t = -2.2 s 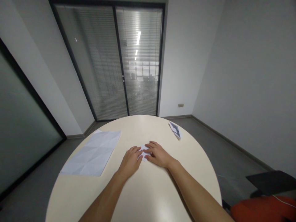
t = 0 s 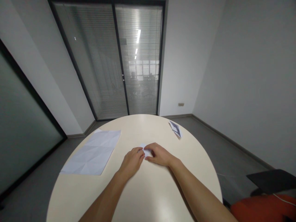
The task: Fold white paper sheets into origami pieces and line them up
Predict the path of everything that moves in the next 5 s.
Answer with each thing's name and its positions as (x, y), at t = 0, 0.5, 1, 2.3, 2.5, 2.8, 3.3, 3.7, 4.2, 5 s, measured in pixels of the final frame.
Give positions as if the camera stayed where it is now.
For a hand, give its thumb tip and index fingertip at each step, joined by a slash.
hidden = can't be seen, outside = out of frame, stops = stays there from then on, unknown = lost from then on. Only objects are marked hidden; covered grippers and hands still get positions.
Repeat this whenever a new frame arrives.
white origami paper boat: (145, 152) (145, 152) (145, 152) (143, 151) (143, 151) (143, 150) (141, 144) (141, 142) (142, 147) (143, 150)
left hand: (143, 156)/(146, 156) (144, 159)/(146, 160) (145, 159)/(147, 164) (141, 147)/(142, 149) (139, 146)/(141, 148) (136, 144)/(137, 145) (127, 141)/(127, 141) (129, 142)/(125, 136) (130, 147)/(128, 141) (145, 159)/(146, 148)
right hand: (147, 158)/(144, 150) (148, 155)/(144, 152) (148, 155)/(144, 151) (147, 146)/(146, 147) (147, 146)/(146, 147) (150, 143)/(148, 144) (154, 139)/(153, 139) (156, 137)/(156, 138) (157, 141)/(156, 139) (151, 147)/(146, 145)

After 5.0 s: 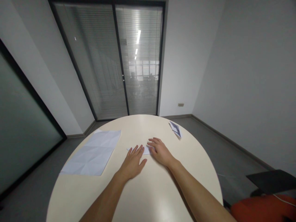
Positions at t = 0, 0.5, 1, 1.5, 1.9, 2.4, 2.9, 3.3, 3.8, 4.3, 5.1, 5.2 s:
white origami paper boat: (143, 150) (143, 151) (143, 151) (144, 150) (145, 150) (144, 150) (144, 149) (143, 148) (162, 132) (169, 129) stops
left hand: (145, 160)/(145, 148) (145, 160)/(143, 148) (143, 158)/(142, 147) (142, 159)/(142, 148) (143, 156)/(143, 149) (140, 154)/(140, 147) (138, 153)/(138, 145) (136, 149)/(137, 142) (138, 152)/(137, 142) (140, 154)/(139, 144) (119, 151)/(115, 144) (115, 151)/(111, 144)
right hand: (151, 148)/(146, 145) (146, 155)/(142, 148) (143, 155)/(143, 146) (150, 151)/(151, 142) (151, 150)/(151, 145) (150, 152)/(150, 147) (151, 151)/(149, 145) (152, 147)/(148, 145) (171, 140)/(167, 136) (174, 140)/(169, 132) (164, 140)/(162, 137) (162, 141)/(160, 139)

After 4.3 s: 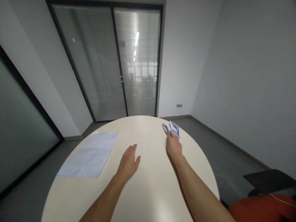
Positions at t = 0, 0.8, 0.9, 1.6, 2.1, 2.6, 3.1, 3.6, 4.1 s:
creased white paper sheet: (91, 154) (91, 154) (91, 154) (88, 154) (113, 144) (143, 162) (145, 164) (147, 173) (148, 177)
left hand: (138, 156)/(137, 146) (117, 152)/(112, 145) (112, 152)/(108, 146) (105, 148)/(105, 153) (126, 149)/(127, 150) (151, 166)/(153, 164) (148, 167)/(145, 154) (139, 161)/(141, 157) (138, 159)/(135, 149)
right hand: (172, 141)/(166, 133) (162, 141)/(160, 138) (160, 142)/(158, 140) (152, 150)/(150, 145) (153, 145)/(152, 143) (149, 150)/(145, 148) (149, 151)/(149, 143) (148, 156)/(147, 145) (146, 158)/(145, 146)

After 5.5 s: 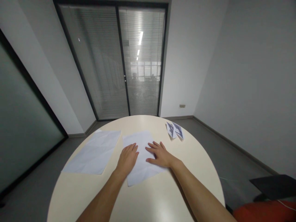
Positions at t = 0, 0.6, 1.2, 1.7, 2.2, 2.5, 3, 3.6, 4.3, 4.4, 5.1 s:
creased white paper sheet: (142, 155) (143, 149) (146, 149) (144, 148) (149, 150) (151, 153) (148, 159) (148, 171) (144, 166) (145, 164) (144, 149)
left hand: (138, 153)/(139, 146) (143, 158)/(141, 148) (146, 161)/(144, 150) (141, 156)/(139, 147) (144, 163)/(144, 151) (147, 164)/(145, 153) (145, 156)/(144, 152) (145, 161)/(145, 151) (139, 152)/(140, 148) (139, 151)/(140, 148) (141, 155)/(140, 147)
right hand: (147, 161)/(146, 148) (147, 158)/(145, 148) (148, 154)/(147, 145) (147, 163)/(143, 152) (148, 156)/(147, 147) (149, 155)/(147, 146) (152, 150)/(151, 145) (150, 153)/(147, 145) (147, 160)/(144, 148) (147, 159)/(144, 149) (146, 162)/(143, 150)

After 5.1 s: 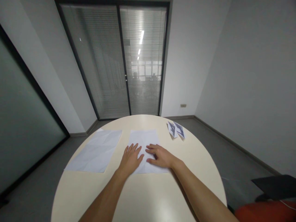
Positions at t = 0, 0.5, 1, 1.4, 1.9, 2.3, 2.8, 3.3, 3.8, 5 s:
creased white paper sheet: (146, 149) (148, 144) (144, 142) (144, 142) (143, 141) (142, 140) (143, 141) (144, 141) (144, 142) (144, 138)
left hand: (143, 155)/(142, 147) (146, 161)/(146, 151) (147, 161)/(144, 149) (146, 160)/(144, 149) (144, 155)/(142, 149) (138, 150)/(137, 150) (133, 144)/(132, 144) (131, 145)/(129, 139) (130, 144)/(128, 139) (132, 146)/(128, 139)
right hand: (147, 162)/(144, 150) (149, 158)/(149, 145) (149, 160)/(146, 150) (149, 161)/(147, 150) (152, 154)/(151, 153) (154, 145)/(156, 148) (155, 144)/(157, 137) (157, 142)/(159, 134) (157, 141)/(159, 134) (160, 140)/(162, 133)

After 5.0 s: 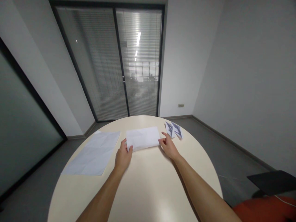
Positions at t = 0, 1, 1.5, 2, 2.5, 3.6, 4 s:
creased white paper sheet: (143, 138) (143, 143) (143, 146) (146, 155) stops
left hand: (131, 146)/(128, 139) (129, 146)/(126, 140) (134, 151)/(132, 141) (141, 155)/(143, 149) (142, 157)/(143, 150) (146, 164)/(150, 154) (146, 161)/(145, 149)
right hand: (159, 139)/(161, 133) (159, 141)/(158, 137) (158, 144)/(157, 139) (149, 153)/(144, 147) (153, 150)/(152, 142) (149, 154)/(145, 147) (152, 151)/(151, 143)

